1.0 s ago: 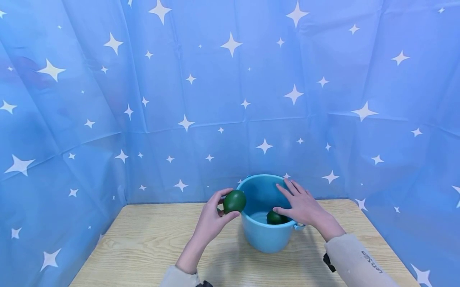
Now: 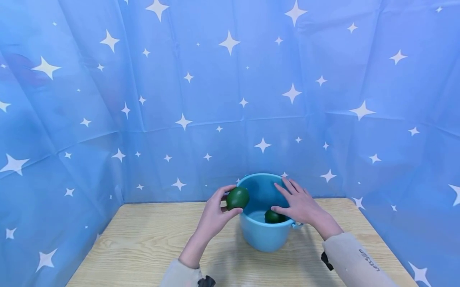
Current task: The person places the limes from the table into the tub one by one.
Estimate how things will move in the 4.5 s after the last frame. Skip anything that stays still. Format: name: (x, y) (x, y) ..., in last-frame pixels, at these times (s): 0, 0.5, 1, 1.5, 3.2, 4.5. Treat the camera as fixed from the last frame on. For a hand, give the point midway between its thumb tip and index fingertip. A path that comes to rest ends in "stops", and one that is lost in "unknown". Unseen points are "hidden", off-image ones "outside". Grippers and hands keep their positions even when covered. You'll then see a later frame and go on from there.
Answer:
dark green lime: (237, 199) (240, 198) (241, 198) (242, 198) (245, 197) (260, 219)

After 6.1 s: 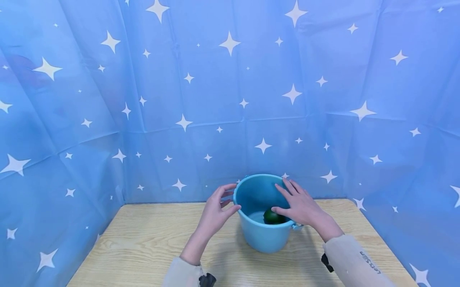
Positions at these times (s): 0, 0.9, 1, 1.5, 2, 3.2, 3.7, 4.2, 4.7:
left hand: (244, 195) (238, 195) (237, 195) (233, 195) (230, 198) (223, 209) (222, 213) (221, 216) (221, 218)

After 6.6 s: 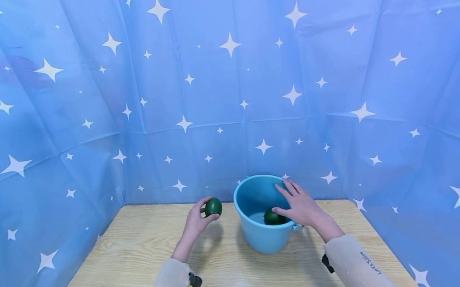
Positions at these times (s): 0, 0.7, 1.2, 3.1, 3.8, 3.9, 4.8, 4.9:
dark green lime: (213, 208) (214, 206) (215, 205) (223, 198) (230, 197) (232, 197) (239, 197) (239, 196)
left hand: (221, 206) (221, 204) (222, 203) (231, 197) (238, 196) (240, 196) (247, 196) (247, 196)

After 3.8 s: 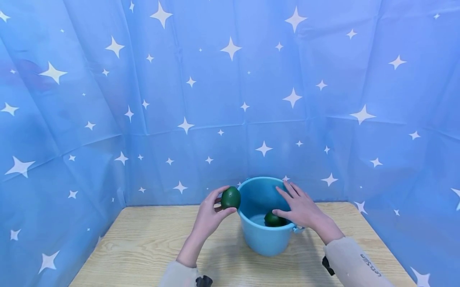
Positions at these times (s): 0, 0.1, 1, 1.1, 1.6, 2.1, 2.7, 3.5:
dark green lime: (230, 199) (232, 199) (239, 198) (239, 198) (241, 198) (242, 198) (243, 199) (257, 216)
left hand: (239, 198) (240, 197) (248, 197) (248, 197) (249, 196) (250, 197) (251, 197) (246, 196)

